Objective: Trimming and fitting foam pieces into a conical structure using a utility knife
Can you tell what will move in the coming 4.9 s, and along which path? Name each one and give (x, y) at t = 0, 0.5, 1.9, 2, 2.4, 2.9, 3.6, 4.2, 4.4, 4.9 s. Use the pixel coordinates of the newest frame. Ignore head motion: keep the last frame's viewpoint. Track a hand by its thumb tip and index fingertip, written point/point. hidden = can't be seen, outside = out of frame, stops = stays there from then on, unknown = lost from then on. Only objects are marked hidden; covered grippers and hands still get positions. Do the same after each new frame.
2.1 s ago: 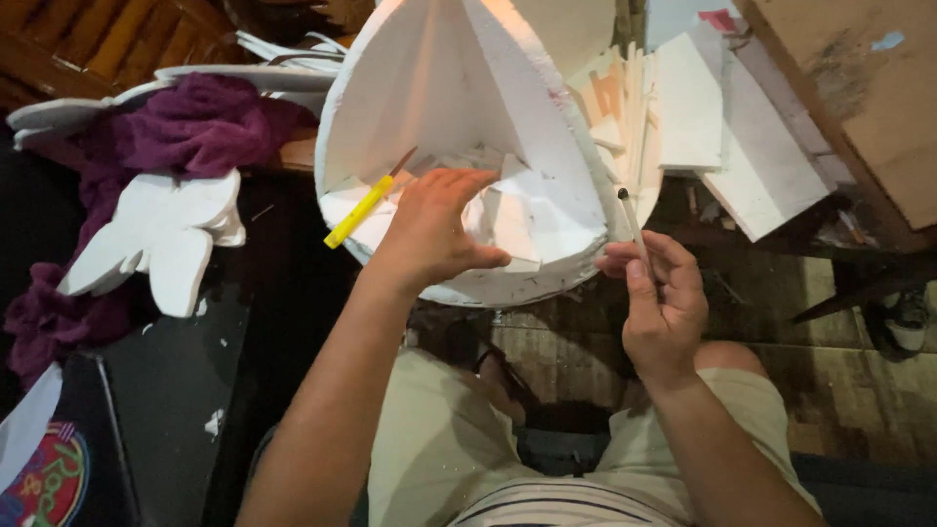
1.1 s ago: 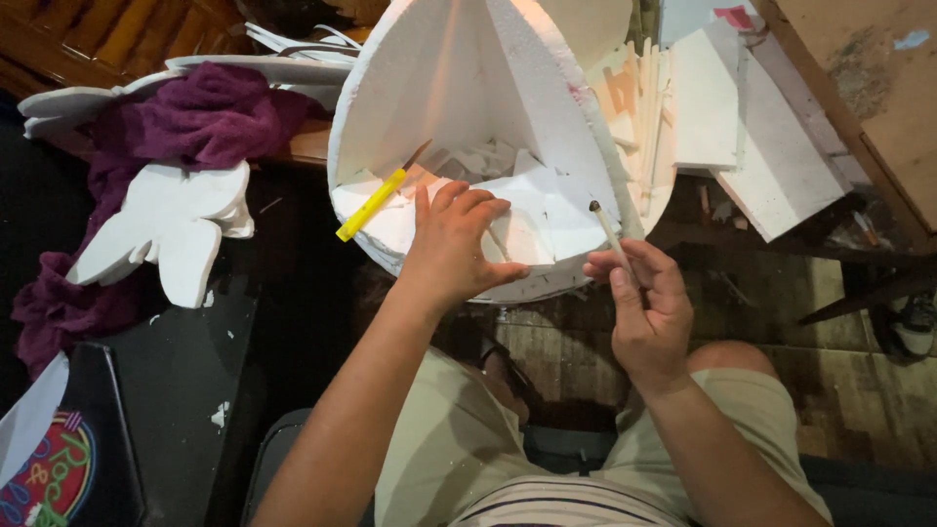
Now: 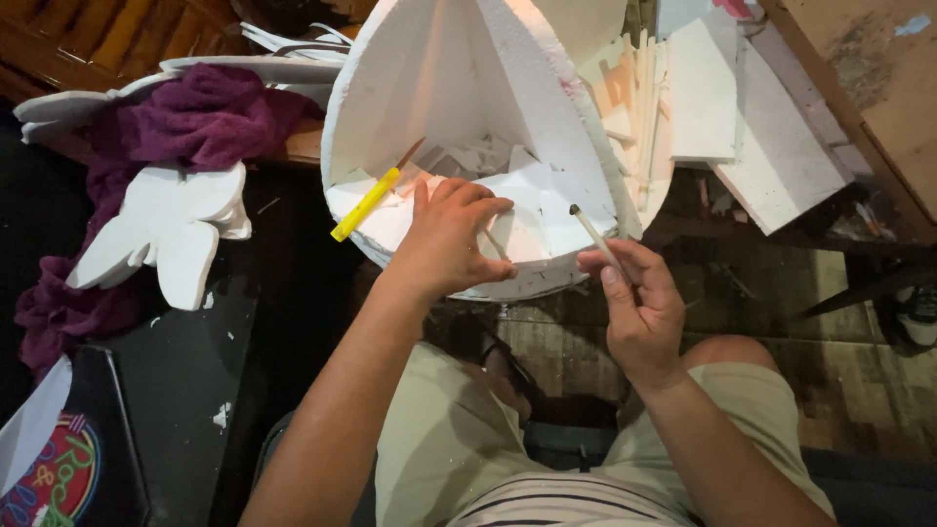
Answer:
glue stick with burnt tip: (597, 239) (593, 240) hidden hidden hidden hidden hidden (748, 149) (678, 203) (624, 240)
triangular white foam piece: hidden hidden hidden hidden hidden hidden hidden (658, 157) (600, 219) (555, 269)
pointed white foam offcut: (501, 234) (510, 232) (510, 231) (508, 231) (508, 230) (521, 226) (523, 219) (512, 168) (481, 171) (447, 202)
left hand: (514, 273)/(507, 208) (523, 265)/(517, 205) (506, 253)/(507, 210) (497, 246)/(507, 211) (494, 227)/(504, 211) (496, 210)/(502, 206) (493, 204)/(499, 198) (473, 168)/(483, 160) (450, 175)/(455, 168) (423, 230)/(416, 222)
right hand: (611, 268)/(610, 243) (625, 260)/(608, 256) (620, 127)/(620, 110) (624, 122)/(613, 102) (621, 130)/(604, 107) (618, 130)/(603, 125) (612, 125)/(604, 110) (690, 191)/(739, 161) (627, 241)/(671, 231) (586, 279)/(620, 268)

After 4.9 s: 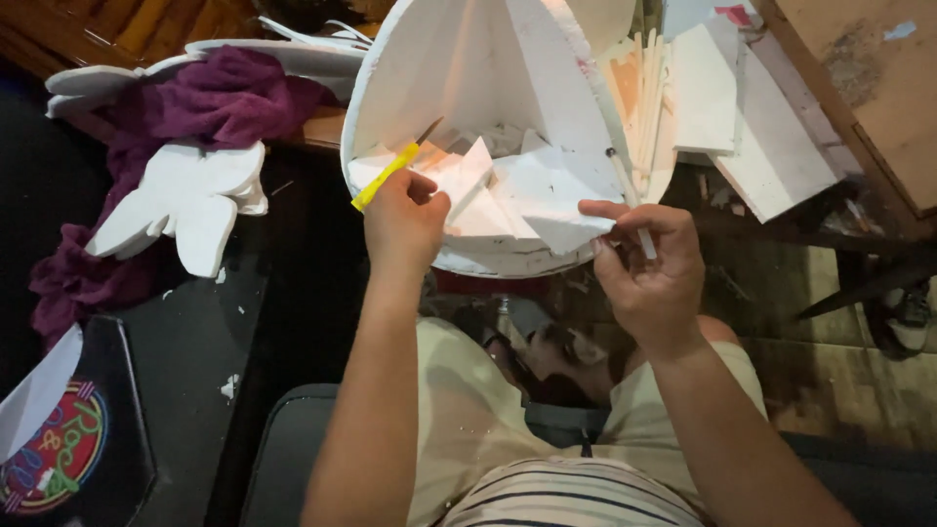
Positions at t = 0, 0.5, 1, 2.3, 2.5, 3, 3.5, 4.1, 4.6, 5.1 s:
glue stick with burnt tip: (631, 202) (615, 176) (614, 184) (676, 186) (669, 190) (661, 190) (668, 195) stops
triangular white foam piece: (565, 230) (533, 223) (561, 197) (592, 197) (593, 195) (594, 194) (591, 193) (593, 198) (591, 193) (592, 190)
left hand: (439, 200)/(432, 193) (514, 236)/(506, 214) (543, 196)/(522, 193) (602, 213)/(574, 184) (603, 211)/(574, 181) (585, 215)/(575, 182) (598, 205)/(577, 184) (585, 221)/(576, 185) (592, 212)/(577, 180) (597, 220)/(578, 160)
right hand: (594, 240)/(626, 227) (583, 229)/(590, 206) (634, 210)/(627, 184) (669, 185)/(674, 177) (660, 192)/(666, 182) (659, 191)/(665, 181) (671, 197)/(678, 185) stops

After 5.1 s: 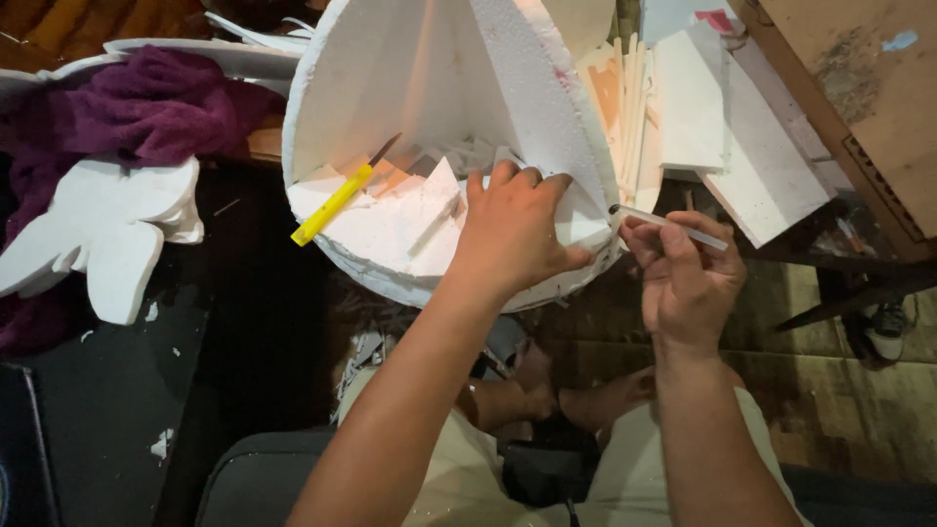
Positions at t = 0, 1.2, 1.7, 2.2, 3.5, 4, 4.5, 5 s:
glue stick with burnt tip: (669, 227) (647, 244) (651, 240) (634, 222) (609, 242) (630, 240) (625, 230) (622, 225)
triangular white foam piece: (578, 221) (561, 228) (559, 236) (555, 250) (545, 232) stops
left hand: (585, 256)/(562, 186) (571, 255)/(534, 179) (573, 268)/(528, 192) (574, 278)/(530, 200) (563, 260)/(516, 185) stops
right hand: (672, 227)/(677, 214) (635, 240)/(641, 230) (642, 238)/(646, 231) (614, 212)/(621, 205) (594, 236)/(599, 231) (610, 235)/(610, 229) (594, 229)/(607, 240) (599, 217)/(602, 215)

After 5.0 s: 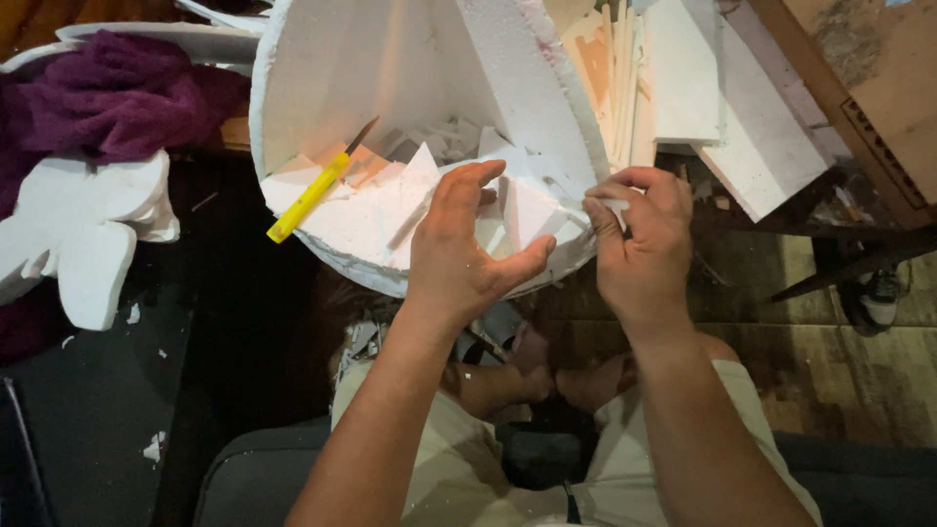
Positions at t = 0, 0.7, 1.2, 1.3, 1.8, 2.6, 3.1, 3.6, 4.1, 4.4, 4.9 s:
glue stick with burnt tip: (612, 205) (638, 208) (625, 214) (624, 218) (628, 223) (822, 341) (723, 195) (666, 186) (658, 185) (658, 185) (650, 188)
triangular white foam piece: (530, 214) (530, 213) (531, 212) (531, 213) (531, 212) (546, 211) (575, 202) (574, 202) (572, 204) stops
left hand: (553, 238)/(498, 163) (550, 242)/(497, 168) (551, 241)/(500, 168) (552, 242)/(500, 171) (553, 241)/(500, 172) (556, 243)/(515, 169) (599, 231)/(544, 164) (599, 229)/(542, 169) (593, 237)/(542, 173) (585, 224)/(549, 158) (582, 222)/(537, 179)
right hand: (588, 197)/(591, 194) (620, 201)/(622, 203) (613, 210)/(616, 212) (612, 217)/(611, 214) (610, 218)/(609, 215) (790, 314)/(771, 293) (674, 187)/(689, 178) (618, 202)/(630, 187) (600, 211)/(620, 186) (600, 211)/(622, 186) (599, 212)/(615, 180)

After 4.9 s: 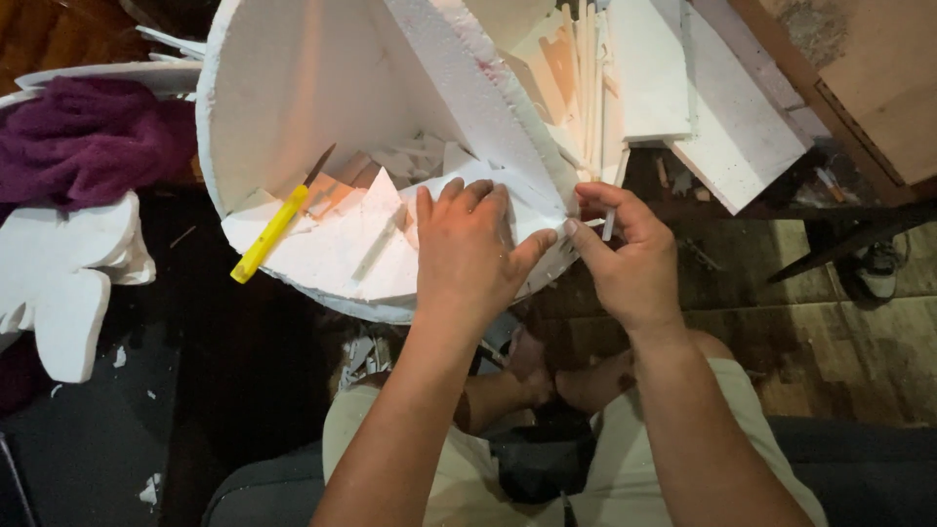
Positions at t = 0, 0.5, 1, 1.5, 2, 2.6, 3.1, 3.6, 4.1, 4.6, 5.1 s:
glue stick with burnt tip: (616, 195) (614, 193) (607, 199) (605, 204) (604, 204) (604, 206) (607, 199) (692, 178) (717, 190) (638, 168) (657, 172)
triangular white foam piece: (533, 217) (532, 221) (536, 229) (537, 230) (537, 230) (544, 231) (548, 230) (532, 236) stops
pointed white foam offcut: (375, 220) (357, 221) (341, 226) stops
left hand: (551, 235)/(502, 193) (539, 255)/(477, 172) (543, 262)/(504, 220) (539, 261)/(510, 225) (539, 262)/(504, 227) (538, 261)/(523, 211) (537, 262)/(527, 210) (489, 307)/(503, 325) outside (459, 282)/(424, 243) (399, 271)/(362, 238)
right hand: (568, 223)/(581, 189) (576, 222)/(579, 187) (570, 230)/(575, 182) (569, 232)/(576, 181) (574, 237)/(576, 185) (568, 223)/(573, 184) (570, 223)/(574, 181) (682, 189)/(694, 134) (681, 199)/(670, 180) (671, 186)/(635, 170) (622, 229)/(613, 194)

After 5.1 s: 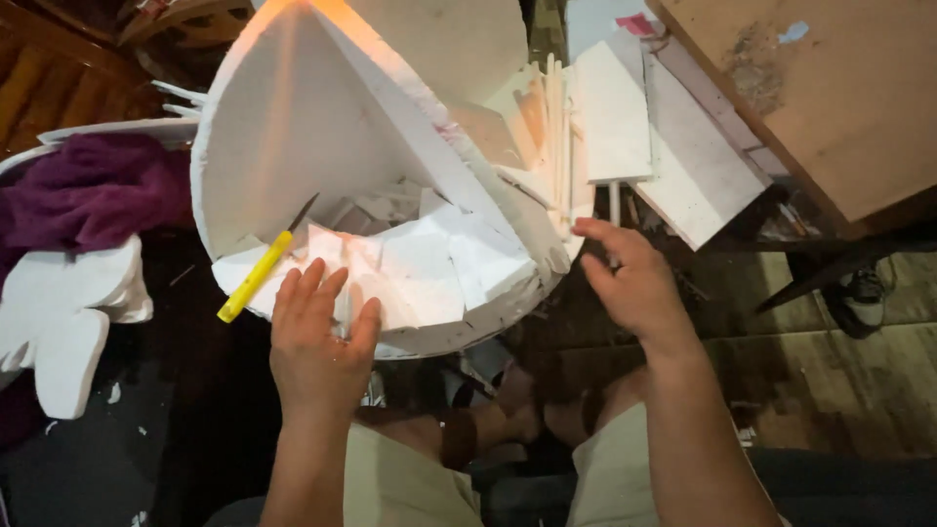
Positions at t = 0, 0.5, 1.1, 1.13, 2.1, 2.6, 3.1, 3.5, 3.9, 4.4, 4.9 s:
yellow utility knife: (265, 265) (265, 265) (265, 265) (265, 265) (265, 265) (265, 265) (265, 265) (265, 265) (287, 225) (252, 222) (467, 281)
glue stick with burnt tip: (615, 208) (578, 221) hidden hidden (601, 208) (591, 210) (604, 210) (384, 242) (191, 271) (330, 272) (530, 316)
left hand: (376, 303)/(341, 273) (353, 308)/(337, 281) (380, 318)/(366, 296) (380, 318)/(364, 295) (473, 313)/(468, 302) (470, 312)/(456, 285) (474, 310)/(461, 215) (446, 272)/(436, 238) (462, 335)/(462, 265) (440, 310)/(422, 255) (358, 322)/(322, 271)
right hand: (586, 261)/(577, 228) (564, 280)/(558, 241) (567, 274)/(556, 241) (566, 274)/(556, 242) (562, 265)/(562, 235) (567, 250)/(550, 228) (608, 227)/(593, 206) (357, 326)/(320, 300) (252, 302)/(238, 292) (301, 261)/(270, 227) (505, 340)/(501, 306)

